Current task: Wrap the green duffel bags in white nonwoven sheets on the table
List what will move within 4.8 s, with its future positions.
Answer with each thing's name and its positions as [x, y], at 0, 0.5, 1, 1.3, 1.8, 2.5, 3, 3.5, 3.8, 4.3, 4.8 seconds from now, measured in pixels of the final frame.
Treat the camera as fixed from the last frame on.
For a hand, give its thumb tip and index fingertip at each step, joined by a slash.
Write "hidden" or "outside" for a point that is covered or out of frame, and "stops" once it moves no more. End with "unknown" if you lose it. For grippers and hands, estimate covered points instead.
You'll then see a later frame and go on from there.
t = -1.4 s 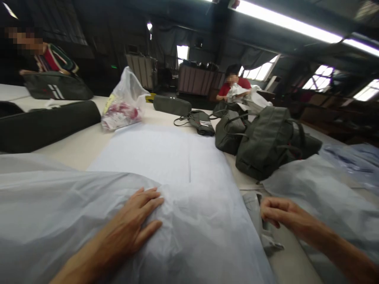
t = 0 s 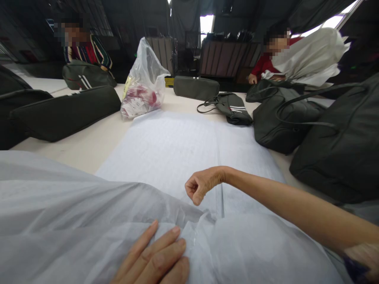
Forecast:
duffel bag wrapped in white nonwoven sheet: [145, 237] [124, 243] [132, 233] [154, 227] outside outside hidden outside outside outside outside
right hand: [194, 214]/[194, 202] [199, 175]/[195, 170] [185, 269]/[177, 220] outside/[171, 229] unknown

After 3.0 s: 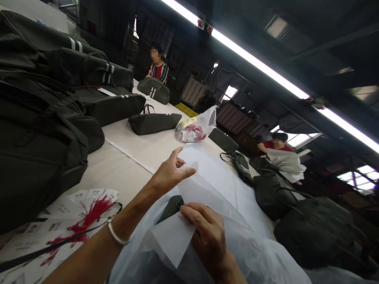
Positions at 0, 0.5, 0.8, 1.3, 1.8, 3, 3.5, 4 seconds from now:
duffel bag wrapped in white nonwoven sheet: [225, 245] [214, 252] [210, 244] [213, 244] [219, 251] [217, 250] [213, 242] [211, 243]
left hand: [189, 168]/[181, 150] [164, 215]/[163, 204] [154, 215]/[162, 204] [159, 207]/[153, 215] [170, 199]/[170, 198] [167, 195]/[162, 189] [227, 229]/[229, 218] [224, 222]/[223, 206]
right hand: [198, 218]/[182, 212] [193, 193]/[184, 190] [184, 184]/[189, 192] [185, 185]/[189, 193] [185, 185]/[188, 191] [224, 206]/[225, 211] [223, 203]/[222, 206] [244, 237]/[238, 218]

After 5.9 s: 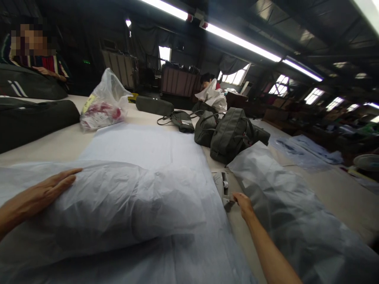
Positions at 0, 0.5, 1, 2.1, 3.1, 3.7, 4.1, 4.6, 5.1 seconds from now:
duffel bag wrapped in white nonwoven sheet: [95, 205] [109, 205] [122, 207] [97, 207] [97, 207] [97, 207] [97, 207] [97, 207] [99, 202]

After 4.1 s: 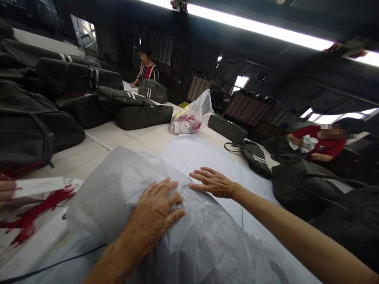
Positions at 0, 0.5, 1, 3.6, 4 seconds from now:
left hand: [180, 211]/[181, 203] [180, 213]/[181, 203] [180, 209]/[182, 190] unknown
right hand: [206, 185]/[191, 187] [185, 195]/[181, 164] [191, 186]/[189, 169] unknown

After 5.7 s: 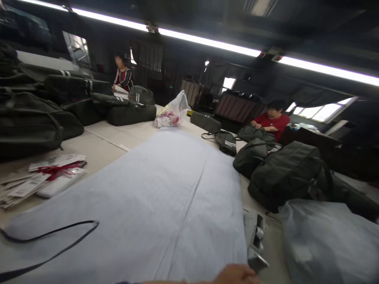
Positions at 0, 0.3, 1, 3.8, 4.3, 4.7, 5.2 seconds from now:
white nonwoven sheet: [163, 209] [163, 209] [138, 202] [156, 176] [162, 169] [163, 169] [169, 163]

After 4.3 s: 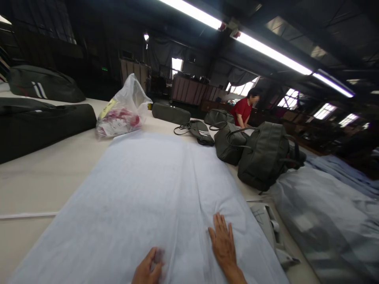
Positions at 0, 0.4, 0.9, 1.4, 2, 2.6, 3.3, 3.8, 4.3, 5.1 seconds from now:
white nonwoven sheet: [145, 213] [149, 211] [152, 200] [155, 189] [162, 188] stops
right hand: [210, 230]/[214, 216] [217, 217]/[213, 215] [201, 195]/[198, 199] [183, 191]/[180, 180] [182, 190]/[180, 179] [182, 192]/[179, 180] [182, 197]/[180, 185] [183, 195]/[180, 185] [271, 217]/[271, 220] [289, 236]/[284, 238]

